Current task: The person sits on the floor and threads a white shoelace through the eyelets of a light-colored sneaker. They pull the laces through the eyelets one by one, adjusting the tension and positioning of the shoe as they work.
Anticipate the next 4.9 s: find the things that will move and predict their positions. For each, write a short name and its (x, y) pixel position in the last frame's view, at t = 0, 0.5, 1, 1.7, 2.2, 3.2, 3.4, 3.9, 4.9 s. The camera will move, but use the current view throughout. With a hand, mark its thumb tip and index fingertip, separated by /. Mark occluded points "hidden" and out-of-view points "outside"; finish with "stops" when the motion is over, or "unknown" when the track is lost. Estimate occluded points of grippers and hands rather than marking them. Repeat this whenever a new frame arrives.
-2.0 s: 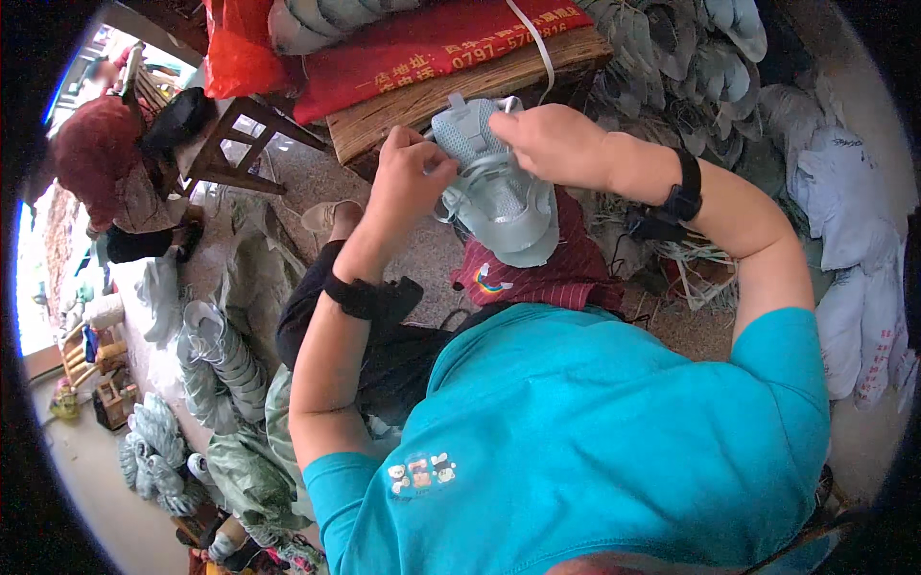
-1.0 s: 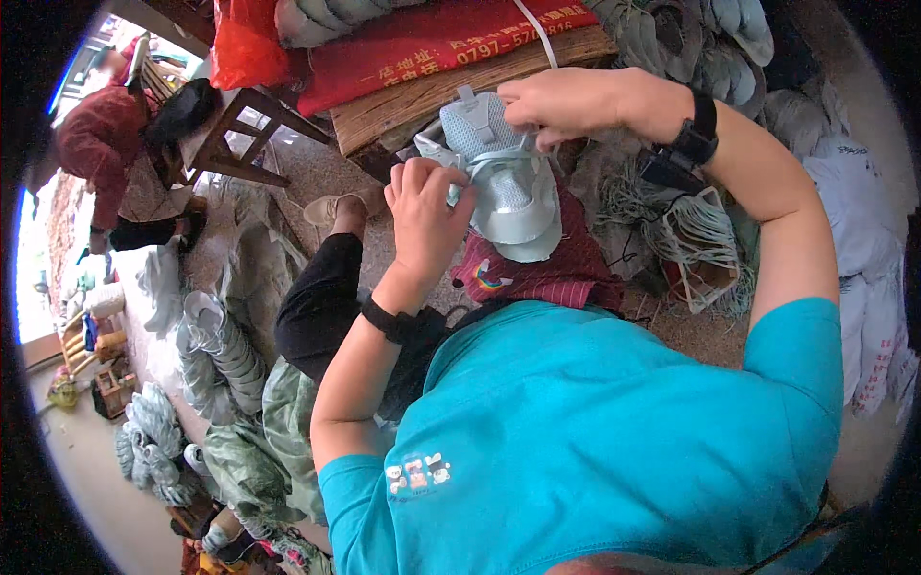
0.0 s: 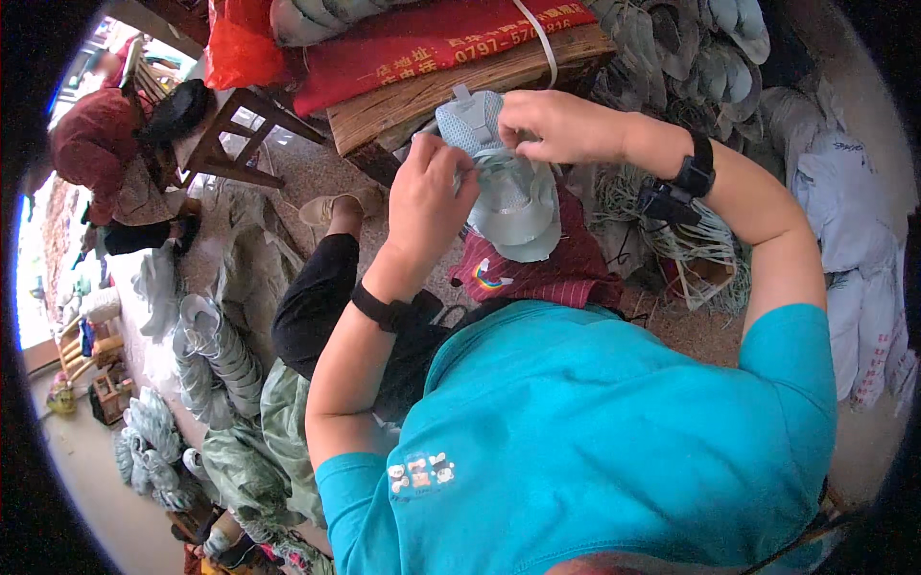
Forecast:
white shoelace: (494, 154) (491, 155) (487, 155) (478, 160) (481, 159) (462, 169) (471, 161) (471, 166) (430, 170)
left hand: (470, 176)/(463, 166) (461, 183)/(457, 175) (468, 176)/(457, 167) (436, 178)/(433, 160) (451, 171)/(461, 154) (307, 161)/(317, 140) (435, 174)/(418, 167) (440, 183)/(439, 181) (241, 192)/(282, 190)
right hand: (523, 151)/(518, 138) (520, 147)/(515, 136) (520, 151)/(509, 140) (518, 104)/(509, 103) (507, 134)/(505, 127) (503, 134)/(504, 122) (507, 135)/(506, 122) (488, 132)/(470, 113) (506, 129)/(495, 119)

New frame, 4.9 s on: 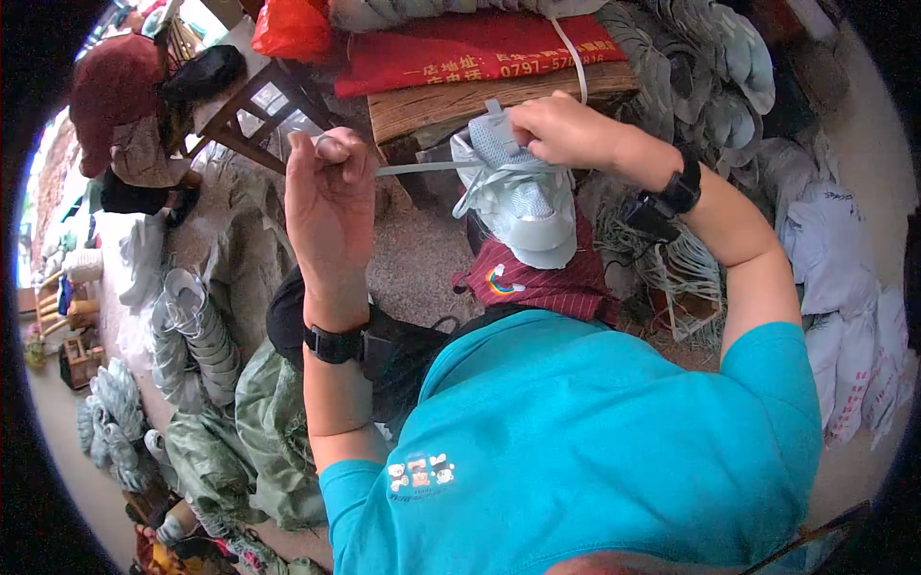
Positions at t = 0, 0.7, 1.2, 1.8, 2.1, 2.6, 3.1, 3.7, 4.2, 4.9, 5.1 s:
white shoelace: (472, 167) (482, 177) (522, 164) (571, 150) (525, 158) (523, 161) (533, 152) stops
left hand: (291, 146)/(338, 151) (434, 154)/(437, 145) (462, 166)/(452, 160) (511, 157)/(504, 149) (501, 151)/(498, 143) (498, 153)/(494, 144) (495, 153)/(490, 145) (484, 176)/(475, 169) (490, 166)/(483, 156) (472, 177)/(472, 165) (480, 181)/(479, 170)
right hand: (537, 145)/(528, 134) (511, 148)/(504, 134) (446, 197)/(437, 186) (509, 199)/(506, 197) (543, 137)/(546, 131) (538, 141)/(538, 140) (559, 116)/(567, 114) (662, 64)/(661, 78) (616, 81)/(595, 74) (654, 69)/(638, 63) (668, 63)/(652, 56)

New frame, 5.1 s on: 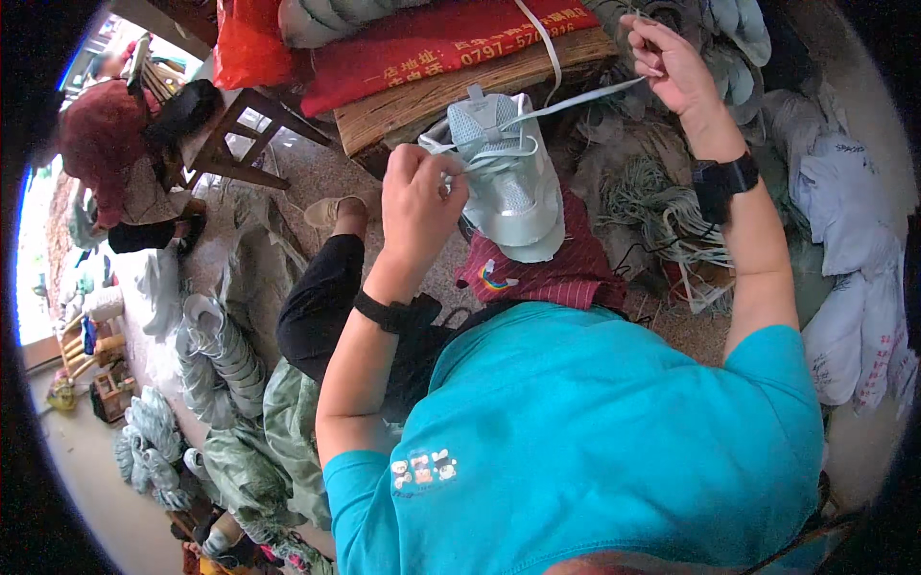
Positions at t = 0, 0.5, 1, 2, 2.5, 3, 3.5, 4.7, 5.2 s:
white shoelace: (509, 137) (507, 133) (476, 145) (496, 142) (494, 154) (492, 159) (494, 154) (505, 155) (485, 151)
left hand: (456, 178)/(452, 168) (444, 181)/(433, 175) (320, 168)/(341, 174) (247, 205)/(253, 195) (430, 153)/(439, 152) (446, 165)/(453, 178) (448, 155)/(439, 147) (513, 120)/(511, 109) (423, 76)/(437, 88)
right hand: (643, 22)/(625, 17) (764, 7)/(756, 11) (515, 148)/(527, 150) (667, 67)/(652, 59) (533, 125)/(537, 124) (525, 120)/(519, 110) (534, 117)/(520, 109) (537, 129)/(537, 105) (510, 140)/(512, 124)

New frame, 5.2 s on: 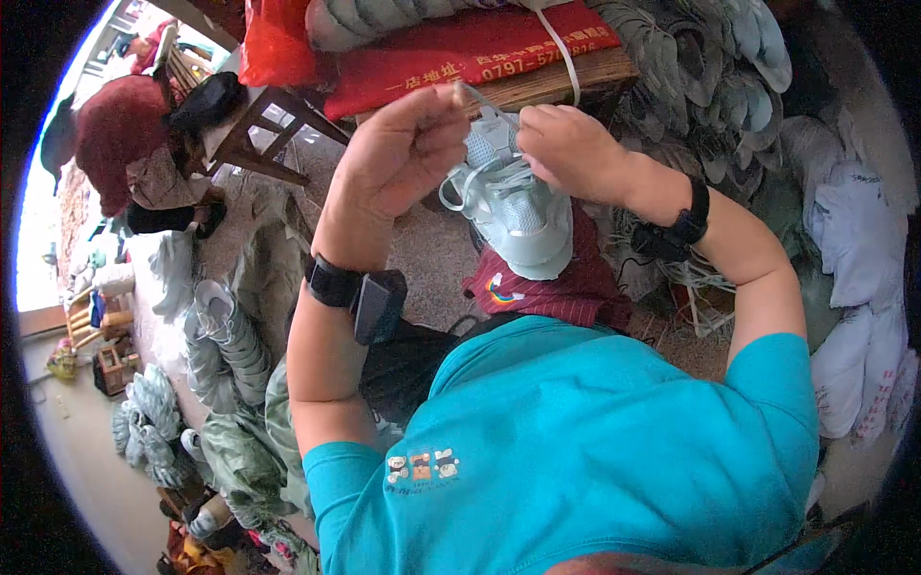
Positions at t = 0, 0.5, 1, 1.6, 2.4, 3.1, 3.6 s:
left hand: (442, 94)/(455, 107) (413, 61)/(436, 78) (348, 115)/(368, 123) (442, 163)/(442, 159) (452, 157)/(443, 142) (456, 156)/(452, 140) (451, 160)/(446, 147)
right hand: (525, 158)/(528, 142) (544, 91)/(545, 95) (515, 74)/(494, 77) (550, 131)/(547, 129) (554, 130)/(534, 120) (548, 137)/(542, 133) (530, 134)/(539, 130)

